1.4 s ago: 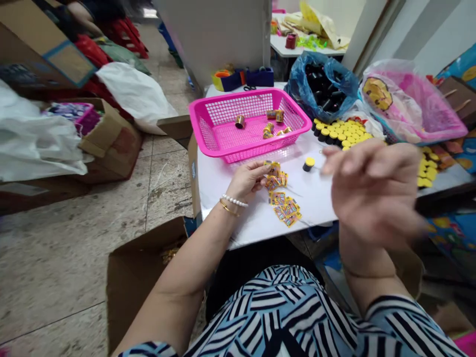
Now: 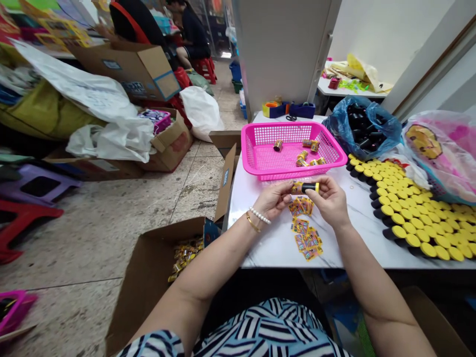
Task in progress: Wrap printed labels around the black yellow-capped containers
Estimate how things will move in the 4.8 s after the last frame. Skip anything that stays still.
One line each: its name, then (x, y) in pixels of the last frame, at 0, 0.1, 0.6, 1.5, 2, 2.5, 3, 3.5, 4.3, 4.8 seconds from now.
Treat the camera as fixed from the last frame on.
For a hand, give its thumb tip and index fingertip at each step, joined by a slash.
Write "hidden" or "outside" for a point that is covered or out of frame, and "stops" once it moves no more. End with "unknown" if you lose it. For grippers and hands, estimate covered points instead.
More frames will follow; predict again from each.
black yellow-capped container: (310, 187) (312, 187) (306, 188) (305, 198) (308, 195) (306, 191) (291, 164) stops
black yellow-capped container: hidden hidden hidden hidden hidden hidden hidden (397, 214) (349, 206) (347, 204)
yellow printed label sleeve: (297, 187) (299, 187) (298, 186) (303, 197) (307, 195) (305, 190) (291, 164) stops
yellow printed label sleeve: hidden hidden hidden hidden hidden hidden hidden hidden (298, 204) (299, 188)
left hand: (295, 181)/(296, 185) (297, 181)/(298, 185) (305, 191)/(304, 184) (305, 188)/(305, 196) (302, 185)/(304, 199) (298, 178)/(301, 194) (297, 184)/(290, 186) (291, 196)/(287, 197) (294, 201)/(294, 202) (302, 192)/(298, 187)
right hand: (306, 191)/(314, 183) (307, 192)/(315, 184) (308, 195)/(310, 180) (306, 201)/(308, 192) (305, 197)/(307, 189) (301, 188)/(304, 182) (345, 169)/(342, 167) (392, 207)/(399, 206) (336, 206)/(342, 197) (300, 191)/(299, 192)

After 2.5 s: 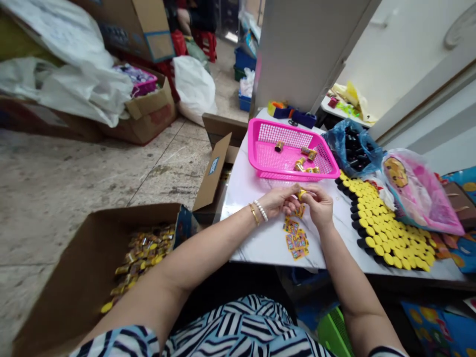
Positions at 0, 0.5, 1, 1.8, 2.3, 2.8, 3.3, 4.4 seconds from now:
black yellow-capped container: (302, 195) (290, 167) stops
black yellow-capped container: hidden hidden (372, 227) (339, 214) (338, 213) (338, 213) (338, 213) (321, 196)
yellow printed label sleeve: (300, 194) (290, 167) stops
yellow printed label sleeve: hidden hidden hidden (293, 206) (301, 191) (306, 197) (302, 193) (300, 193)
left hand: (303, 182)/(301, 197) (299, 187)/(290, 187) (289, 198)/(285, 198) (290, 202)/(290, 204) (303, 195)/(299, 190) (306, 189)/(300, 196) (303, 194)/(300, 193) (299, 190)/(298, 190)
right hand: (303, 192)/(305, 186) (343, 181)/(340, 179) (369, 221)/(374, 221) (328, 213)/(333, 206) (303, 194)/(300, 194) (311, 191)/(304, 198) (304, 196)/(300, 196) (315, 201)/(319, 192)

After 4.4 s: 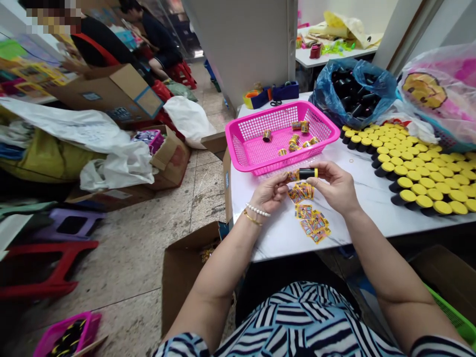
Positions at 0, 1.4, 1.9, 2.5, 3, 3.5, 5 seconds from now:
black yellow-capped container: (307, 174) (298, 167) (300, 167) (285, 174) stops
yellow printed label sleeve: (293, 177) (286, 170) (287, 166) (273, 172) (278, 172) stops
left hand: (290, 174)/(290, 175) (282, 166)/(282, 172) (284, 168)/(278, 163) (286, 175)/(280, 156) (283, 173)/(284, 170) (285, 177)/(284, 169) (287, 173)/(284, 179)
right hand: (307, 180)/(310, 168) (296, 175)/(300, 163) (297, 178)/(302, 162) (297, 180)/(291, 168) (294, 181)/(289, 170) (292, 180)/(291, 168) (289, 183)/(289, 169)

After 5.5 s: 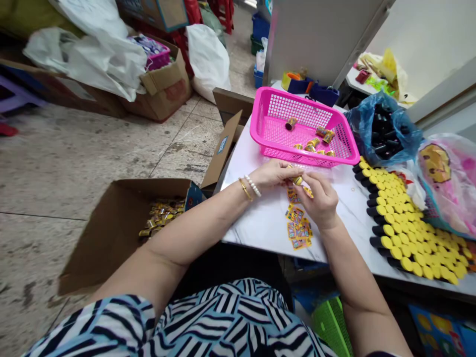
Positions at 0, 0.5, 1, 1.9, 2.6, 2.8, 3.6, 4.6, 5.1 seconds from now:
black yellow-capped container: (297, 179) (303, 179) (307, 179) (307, 172) (308, 173) (308, 174) (304, 175) (289, 171) (295, 178)
yellow printed label sleeve: (295, 178) (300, 174) (305, 173) (304, 170) (304, 170) (304, 171) (299, 171) (286, 167) (294, 174)
left hand: (309, 171)/(296, 181) (309, 168)/(302, 181) (313, 175)/(304, 184) (307, 161)/(296, 165) (305, 161)/(298, 166) (306, 161)/(295, 161) (307, 175)/(306, 169) (312, 176)/(301, 177) (314, 170)/(300, 181)
right hand: (297, 187)/(301, 175) (306, 183)/(309, 175) (311, 182)/(315, 180) (305, 182)/(316, 170) (309, 182)/(318, 171) (309, 182)/(316, 172) (305, 184)/(311, 173) (307, 180)/(307, 178) (314, 186)/(316, 180)

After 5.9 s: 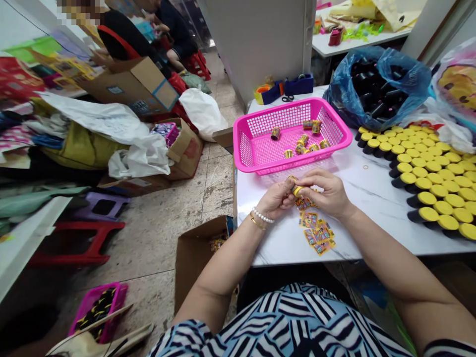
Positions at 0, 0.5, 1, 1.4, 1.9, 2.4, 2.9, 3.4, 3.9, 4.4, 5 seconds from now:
black yellow-capped container: (295, 188) (299, 185) (295, 184) (295, 151) (288, 153) stops
black yellow-capped container: hidden hidden hidden hidden (365, 141) (348, 179) (347, 182) (345, 186) stops
yellow printed label sleeve: (292, 184) (297, 183) (294, 183) (294, 151) (288, 153) stops
yellow printed label sleeve: hidden hidden hidden hidden hidden hidden (305, 198) (311, 200) (306, 187) stops
left hand: (295, 176)/(296, 189) (294, 173)/(294, 188) (287, 171)/(288, 190) (279, 167)/(293, 179) (297, 191)/(294, 191) (302, 201)/(297, 200) (305, 200)/(300, 200) (305, 197)/(306, 196) (304, 191)/(300, 177) (298, 187)/(298, 189) (303, 192)/(301, 187)
right hand: (300, 188)/(298, 183) (299, 187)/(298, 179) (291, 192)/(289, 183) (288, 160)/(295, 152) (368, 148)/(370, 141) (348, 176)/(347, 169) (325, 198)/(322, 197) (321, 203)/(321, 204) (307, 188)/(311, 195) (315, 185)/(316, 196) (305, 191)/(305, 196)

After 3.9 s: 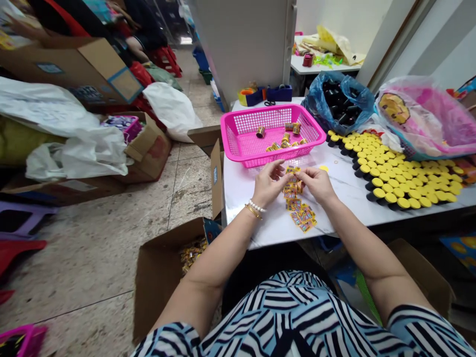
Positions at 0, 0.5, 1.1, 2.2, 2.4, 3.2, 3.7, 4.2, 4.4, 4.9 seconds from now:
black yellow-capped container: (324, 170) (324, 170) (324, 170) (296, 168) (293, 169) (298, 129) (286, 150) (282, 152) (283, 156) (285, 161)
yellow printed label sleeve: (293, 172) (293, 169) (291, 172) (283, 170) (283, 170) (292, 131) (281, 151) (279, 153) (279, 157) (282, 161)
left hand: (292, 175)/(287, 164) (288, 169)/(286, 172) (291, 174)/(288, 173) (281, 168)/(283, 168) (281, 167)/(281, 168) (272, 131)/(268, 127) (287, 158)/(285, 144) (283, 154)/(283, 149) (286, 156)/(285, 149) (285, 151)/(284, 163)
right hand: (295, 171)/(297, 179) (300, 169)/(301, 180) (292, 175)/(291, 181) (301, 172)/(301, 162) (299, 176)/(296, 165) (302, 139)/(302, 126) (293, 157)/(291, 142) (290, 160)/(287, 150) (286, 161)/(287, 152) (288, 162)/(287, 155)

